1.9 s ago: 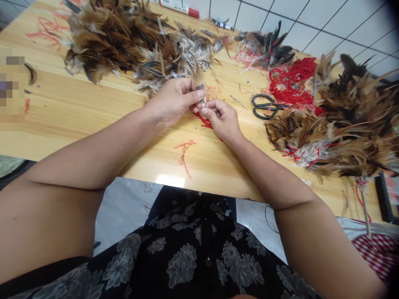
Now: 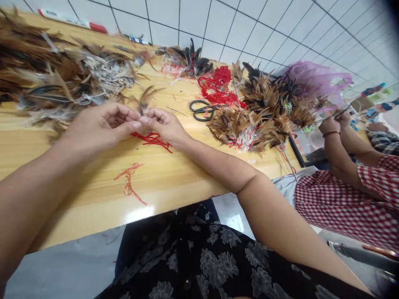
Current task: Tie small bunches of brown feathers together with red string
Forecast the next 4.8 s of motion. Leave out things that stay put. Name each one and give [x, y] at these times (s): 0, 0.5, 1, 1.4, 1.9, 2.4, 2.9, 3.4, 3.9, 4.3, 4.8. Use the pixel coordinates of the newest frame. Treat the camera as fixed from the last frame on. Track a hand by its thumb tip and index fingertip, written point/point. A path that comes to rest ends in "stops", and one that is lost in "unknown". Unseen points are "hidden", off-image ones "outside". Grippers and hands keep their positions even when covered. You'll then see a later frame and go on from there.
small bunch of brown feathers: [144, 103] [132, 110] [142, 102] [146, 101] [146, 102] [147, 101] [146, 102] [145, 105] [141, 106] stops
left hand: [141, 124]/[138, 122] [138, 123]/[128, 123] unknown
right hand: [125, 121]/[148, 124] [124, 126]/[140, 132] [121, 114]/[144, 124] [129, 112]/[153, 123] [127, 114]/[151, 123] [131, 113]/[150, 124] [130, 115]/[151, 126] [127, 118]/[149, 127] [123, 121]/[146, 128] [123, 122]/[148, 128] [129, 128]/[149, 130]

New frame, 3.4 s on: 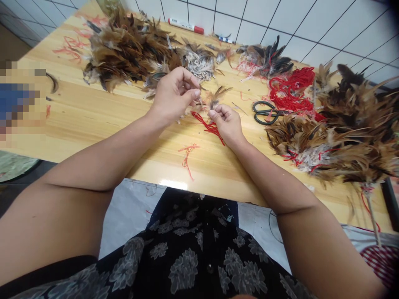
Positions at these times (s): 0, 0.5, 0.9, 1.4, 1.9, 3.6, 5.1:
small bunch of brown feathers: [216, 98] [214, 99] [212, 98] [211, 100] [207, 98] hidden [227, 93]
left hand: [204, 90]/[195, 87] [211, 102]/[204, 95] [212, 99]/[204, 90] [210, 113]/[202, 111] [210, 108]/[200, 108] [198, 93]/[190, 93] [195, 88]/[185, 77]
right hand: [200, 106]/[210, 118] [198, 108]/[209, 118] [196, 110]/[210, 119] [196, 115]/[209, 121] [197, 112]/[204, 115] unknown

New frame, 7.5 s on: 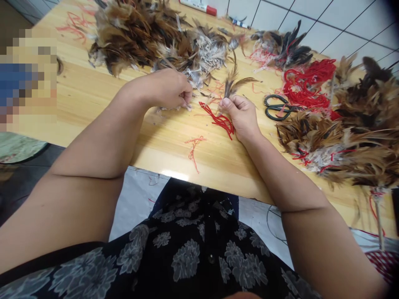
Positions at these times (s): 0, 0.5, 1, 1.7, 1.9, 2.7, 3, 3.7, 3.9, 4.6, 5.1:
small bunch of brown feathers: [229, 86] [224, 90] [221, 96] [227, 91] [223, 93] [224, 91] [225, 92] [225, 91] [225, 93] [211, 82] [210, 79]
left hand: [184, 101]/[186, 104] [206, 100]/[208, 103] [212, 104]/[214, 107] [214, 103]/[217, 106] [217, 103]/[218, 107] [225, 101]/[217, 103] [223, 97]/[215, 100] [218, 104]/[214, 103] [221, 106]/[214, 103] [226, 88]/[212, 92] [223, 88]/[211, 92]
right hand: [217, 93]/[217, 106] [210, 98]/[216, 111] [202, 106]/[216, 116] [209, 96]/[219, 111] [204, 101]/[217, 113] [206, 100]/[220, 112] [208, 97]/[221, 111] [208, 107]/[216, 114] [209, 108]/[213, 115] [206, 102]/[212, 110] [210, 98]/[212, 104]

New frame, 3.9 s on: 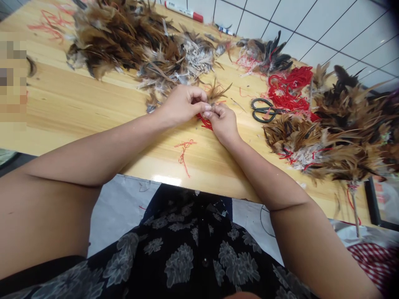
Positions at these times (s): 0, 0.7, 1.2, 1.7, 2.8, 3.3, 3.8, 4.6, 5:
small bunch of brown feathers: [213, 96] [199, 86] [197, 83] [208, 92] [202, 86] [202, 87] [201, 86] [207, 94] [217, 90]
left hand: [210, 109]/[203, 107] [214, 92]/[200, 96] [211, 92]/[199, 96] unknown
right hand: [199, 111]/[203, 118] [195, 106]/[201, 113] [198, 101]/[201, 107] [196, 105]/[205, 114] [195, 101]/[205, 110] [198, 103]/[202, 106] [198, 106]/[205, 111] [196, 106]/[203, 115] [206, 96]/[211, 111]

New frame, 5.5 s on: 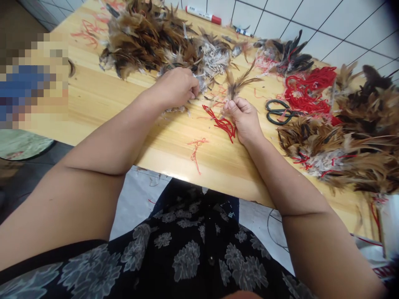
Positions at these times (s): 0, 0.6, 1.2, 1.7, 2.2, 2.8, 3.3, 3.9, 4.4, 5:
small bunch of brown feathers: [234, 88] [229, 90] [226, 93] [236, 87] [228, 94] [225, 94] [239, 89] [236, 89] [227, 94] [229, 93]
left hand: [190, 99]/[193, 97] [210, 106]/[212, 101] [218, 107]/[217, 99] [215, 95]/[210, 88] [224, 108]/[218, 107] [229, 106]/[216, 101] [183, 76]/[182, 75] [185, 100]/[187, 99] [213, 112]/[213, 112] [217, 101]/[218, 97]
right hand: [222, 95]/[224, 110] [217, 98]/[221, 111] [208, 104]/[219, 115] [224, 92]/[226, 109] [210, 104]/[219, 117] [208, 107]/[217, 118] [222, 92]/[226, 109] [220, 95]/[225, 111] [209, 104]/[217, 117] [212, 100]/[220, 114]

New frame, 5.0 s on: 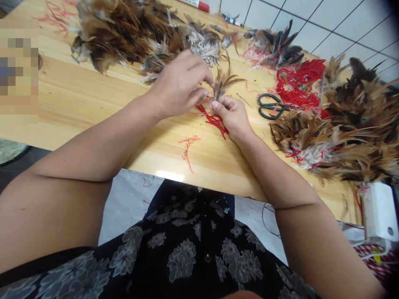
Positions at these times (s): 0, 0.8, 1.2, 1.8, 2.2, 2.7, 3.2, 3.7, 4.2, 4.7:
small bunch of brown feathers: [220, 86] [226, 83] [224, 86] [213, 91] [224, 84] [218, 89] [213, 86] [215, 86] [220, 84] [220, 85]
left hand: [208, 96]/[208, 91] [199, 95]/[196, 92] [199, 98]/[200, 100] [204, 98]/[208, 102] [210, 91]/[204, 92] [220, 105]/[205, 102] [223, 103]/[210, 102] [223, 109]/[207, 101] [167, 90]/[165, 91] [195, 105]/[196, 100]
right hand: [202, 95]/[212, 110] [211, 90]/[214, 106] [208, 94]/[217, 112] [198, 106]/[212, 115] [210, 92]/[215, 107] [204, 107]/[210, 114] [198, 103]/[208, 111] [199, 99]/[211, 110] [207, 93]/[215, 107] [207, 92]/[216, 107]

